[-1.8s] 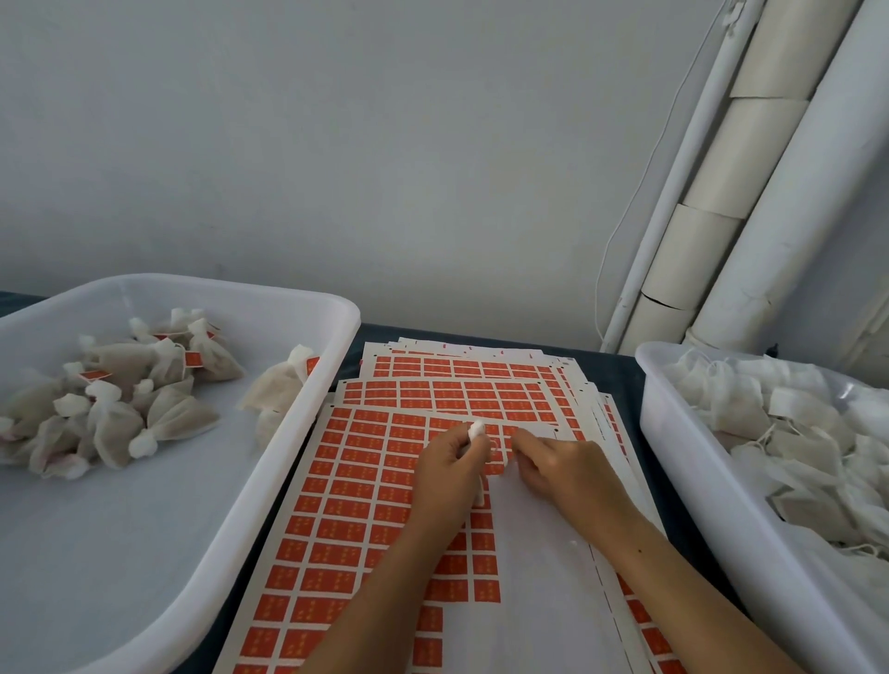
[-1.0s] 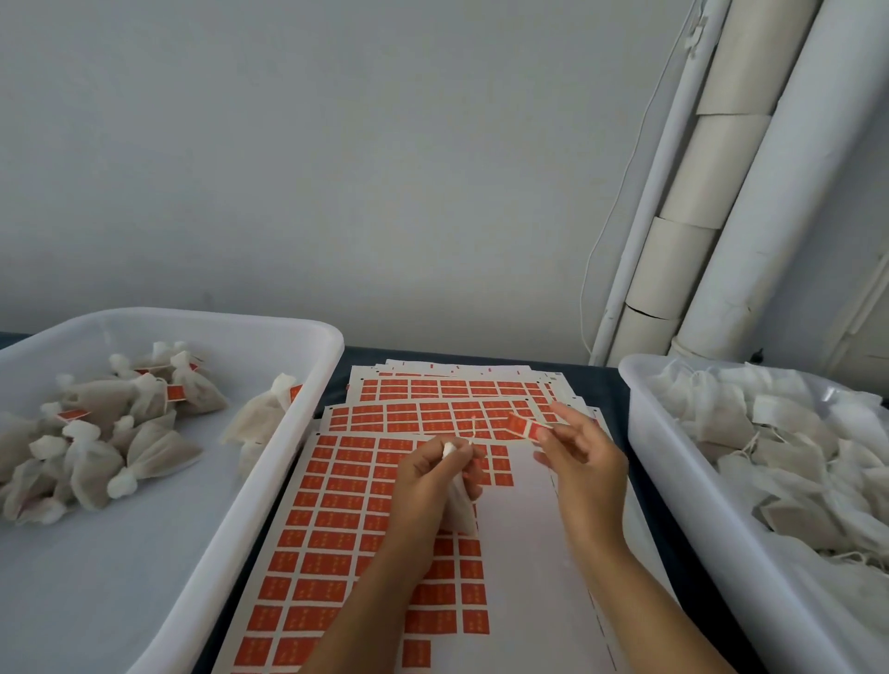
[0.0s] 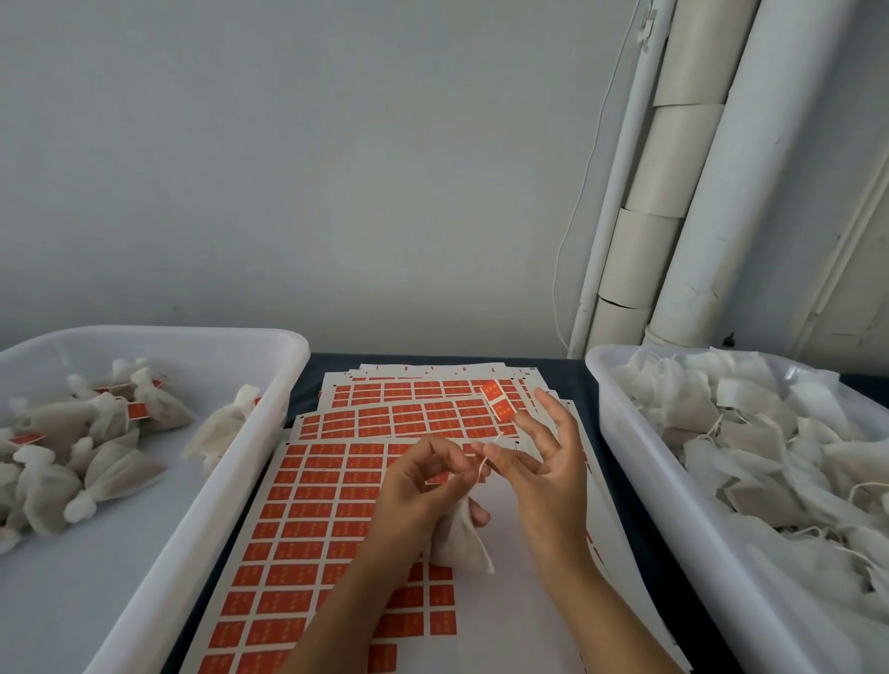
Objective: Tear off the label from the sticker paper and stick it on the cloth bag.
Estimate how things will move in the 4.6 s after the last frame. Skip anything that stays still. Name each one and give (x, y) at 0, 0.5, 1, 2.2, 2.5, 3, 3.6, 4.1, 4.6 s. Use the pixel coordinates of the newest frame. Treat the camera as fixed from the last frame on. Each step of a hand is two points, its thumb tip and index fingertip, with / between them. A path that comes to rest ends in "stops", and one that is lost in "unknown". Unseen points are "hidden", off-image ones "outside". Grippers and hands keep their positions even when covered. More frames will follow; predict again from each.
red sticker label: (497, 402) (515, 408) (486, 444) (473, 467) (473, 468) (474, 469) (472, 469) (471, 475) (474, 463)
left hand: (478, 470)/(475, 471) (478, 472)/(485, 446) (471, 468)/(468, 433) (479, 476)/(486, 444) (478, 475)/(485, 443) (478, 476)/(488, 443) (479, 477)/(492, 445) (479, 480)/(494, 448) (448, 442)/(482, 466)
right hand: (483, 438)/(530, 393) (523, 424)/(541, 396) (493, 444)/(509, 417) (481, 455)/(493, 439) (480, 455)/(492, 438) (482, 457)/(492, 441) (475, 457)/(490, 437) (478, 456)/(482, 452) (484, 451)/(470, 442)

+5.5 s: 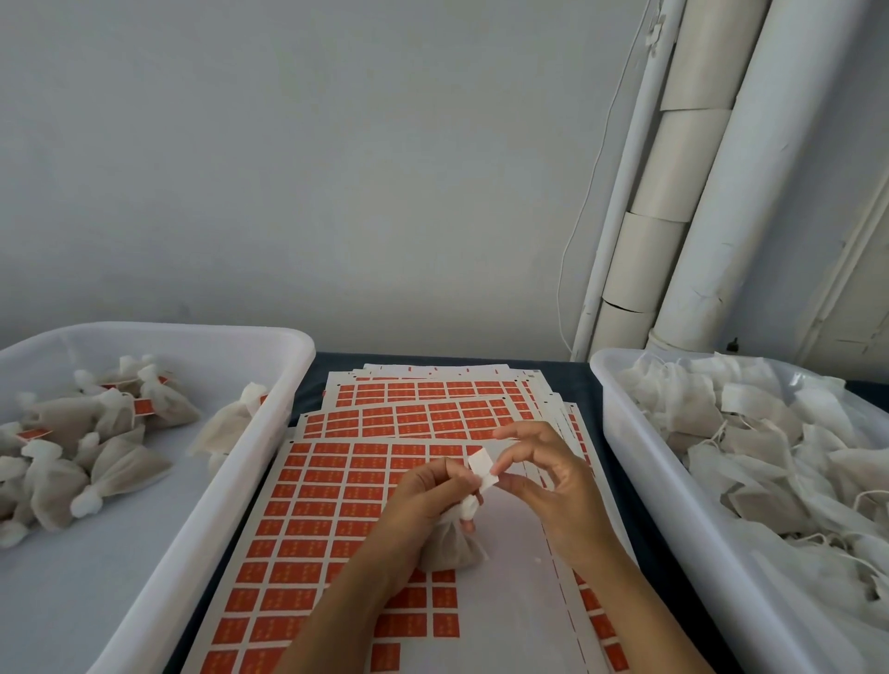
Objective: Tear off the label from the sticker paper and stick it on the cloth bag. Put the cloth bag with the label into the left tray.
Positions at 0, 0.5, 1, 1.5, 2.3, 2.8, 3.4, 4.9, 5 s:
white cloth drawstring bag: (453, 542) (454, 543) (452, 546) (453, 546) (452, 542) (455, 544) (435, 534) (256, 389) (256, 389)
red sticker label: (483, 468) (486, 473) (486, 479) (482, 476) (477, 480) (477, 483) (429, 466) hidden hidden
left hand: (482, 475)/(486, 491) (481, 480)/(485, 491) (478, 488)/(486, 499) (483, 479)/(487, 496) (472, 479)/(485, 495) (474, 475)/(485, 500) (433, 444)/(447, 474) (295, 337)/(289, 320) (332, 332)/(327, 319)
right hand: (487, 477)/(489, 469) (488, 464)/(489, 466) (483, 467)/(489, 469) (480, 470)/(487, 472) (476, 469)/(472, 495) (483, 470)/(466, 480) (428, 556)/(433, 510) (325, 343)/(310, 329) (361, 347)/(339, 329)

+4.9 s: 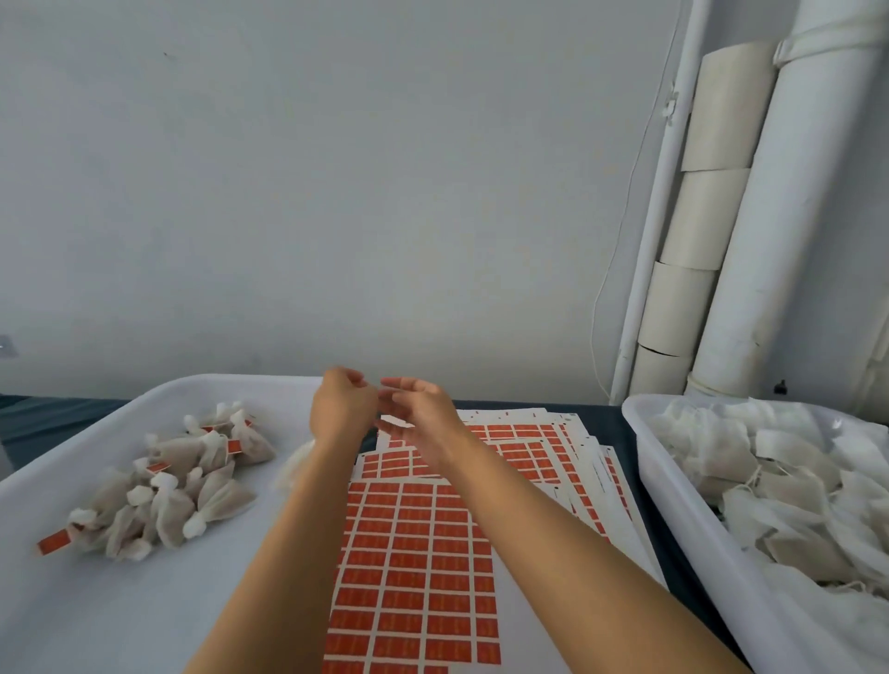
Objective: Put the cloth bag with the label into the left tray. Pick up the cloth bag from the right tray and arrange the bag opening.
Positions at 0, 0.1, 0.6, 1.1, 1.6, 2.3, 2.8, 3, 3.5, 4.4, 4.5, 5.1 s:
white cloth drawstring bag: hidden hidden hidden (695, 444) (690, 436) (536, 490) (511, 522) (509, 524) (514, 524) (494, 524) (495, 526) (492, 502)
left hand: (364, 389)/(358, 375) (395, 385)/(390, 374) (577, 428)/(572, 417) (675, 442)/(671, 430) (672, 436)/(647, 412) (544, 470)/(539, 467) (517, 494)/(514, 488) (524, 494)/(517, 484) (547, 511)/(534, 497) (516, 485)/(513, 490) (520, 494)/(518, 499) (494, 471)/(522, 460)
right hand: (389, 395)/(376, 383) (419, 398)/(402, 384) (653, 394)/(635, 385) (709, 434)/(724, 421) (702, 408)/(716, 416) (550, 444)/(540, 439) (526, 474)/(531, 467) (515, 491)/(522, 485) (536, 496)/(536, 496) (550, 491)/(563, 497) (558, 490)/(569, 498) (513, 520)/(522, 522)

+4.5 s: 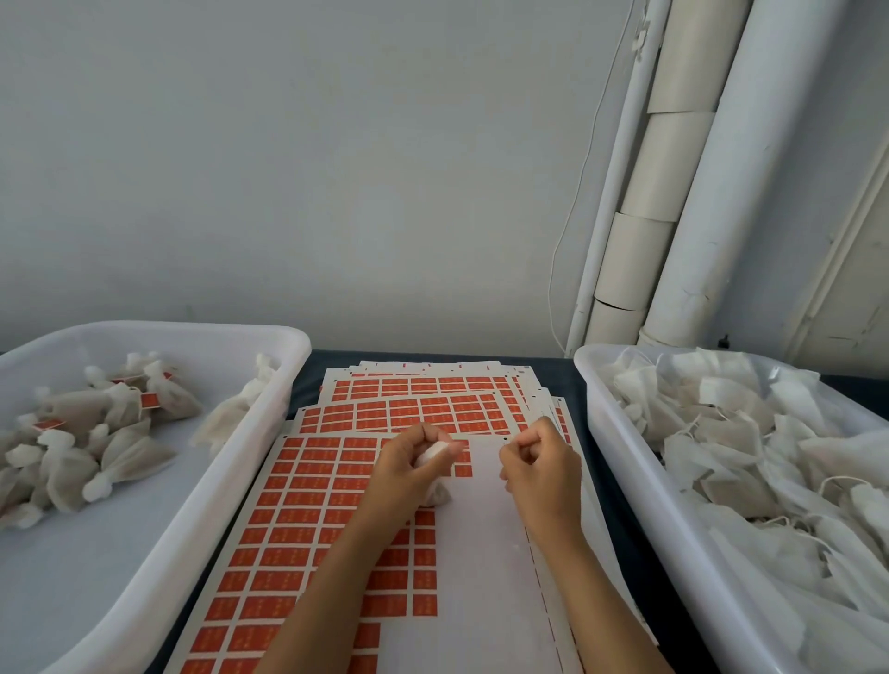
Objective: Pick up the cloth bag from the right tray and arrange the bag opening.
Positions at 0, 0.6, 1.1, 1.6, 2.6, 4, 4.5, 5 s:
white cloth drawstring bag: (433, 475) (430, 450) (451, 480) (454, 483) (460, 480) (464, 484) (450, 483) (441, 486)
left hand: (461, 442)/(458, 447) (431, 418)/(462, 406) (454, 446)/(459, 469) (460, 462)/(448, 444) (464, 456)/(455, 431) (485, 471)/(472, 456) (461, 448)/(462, 462) (454, 446)/(454, 461)
right hand: (501, 438)/(511, 445) (454, 469)/(462, 470) (470, 447)/(468, 450) (451, 452)/(453, 439) (455, 447)/(460, 439) (471, 446)/(478, 442) (477, 449)/(492, 442) (484, 451)/(497, 449)

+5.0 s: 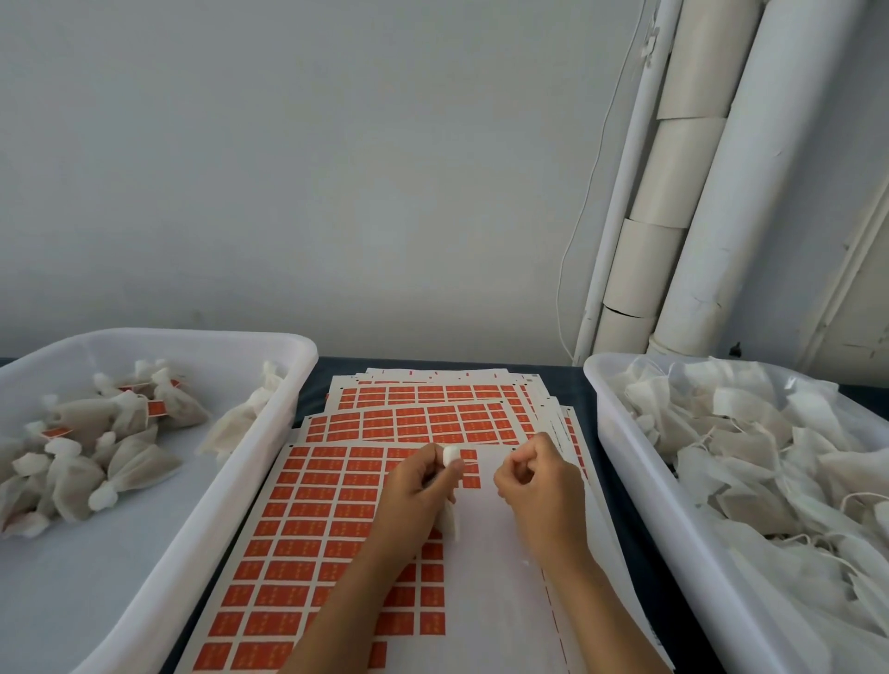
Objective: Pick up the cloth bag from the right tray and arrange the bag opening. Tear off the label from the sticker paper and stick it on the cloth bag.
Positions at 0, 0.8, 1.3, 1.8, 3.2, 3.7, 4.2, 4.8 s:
left hand: (462, 457)/(462, 472) (436, 449)/(442, 465) stops
right hand: (492, 462)/(506, 460) (471, 480)/(474, 460) (465, 481)/(465, 451) (470, 481)/(465, 452) (472, 477)/(461, 453) (468, 483)/(461, 450) (474, 488)/(458, 463) (482, 498)/(472, 475)

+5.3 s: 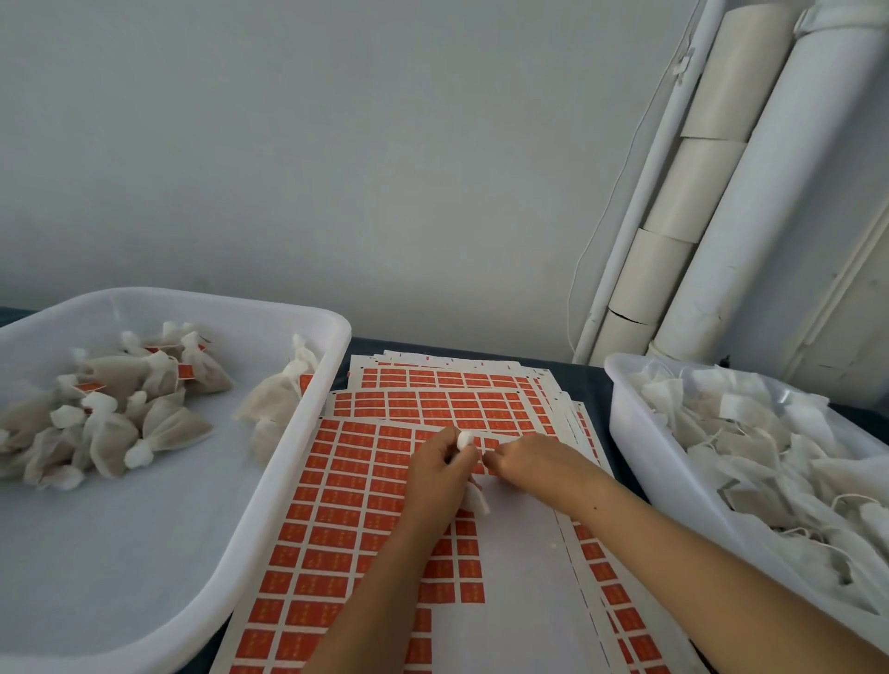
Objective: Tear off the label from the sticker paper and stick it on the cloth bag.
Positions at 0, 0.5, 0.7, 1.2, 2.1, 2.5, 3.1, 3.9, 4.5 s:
white cloth drawstring bag: (472, 488) (470, 486) (470, 489) (471, 488) (469, 487) (464, 483) (461, 486) (471, 495) (479, 508)
red sticker label: (485, 468) (485, 468) (485, 468) (483, 466) (479, 455) (484, 449) (522, 415) (519, 422) (503, 437)
left hand: (469, 435)/(478, 448) (469, 434)/(475, 450) (471, 434)/(477, 449) (472, 432)/(479, 442) (469, 430)/(474, 435) (460, 429)/(467, 443) (462, 428)/(467, 434) (484, 436)/(491, 430) (501, 452)/(504, 418)
right hand: (480, 471)/(463, 451) (501, 467)/(495, 463) (493, 465)/(479, 454) (497, 463)/(473, 447) (481, 449)/(468, 425) (476, 442)/(482, 437) (525, 421)/(531, 417) (533, 421)/(527, 415) (513, 427)/(517, 427)

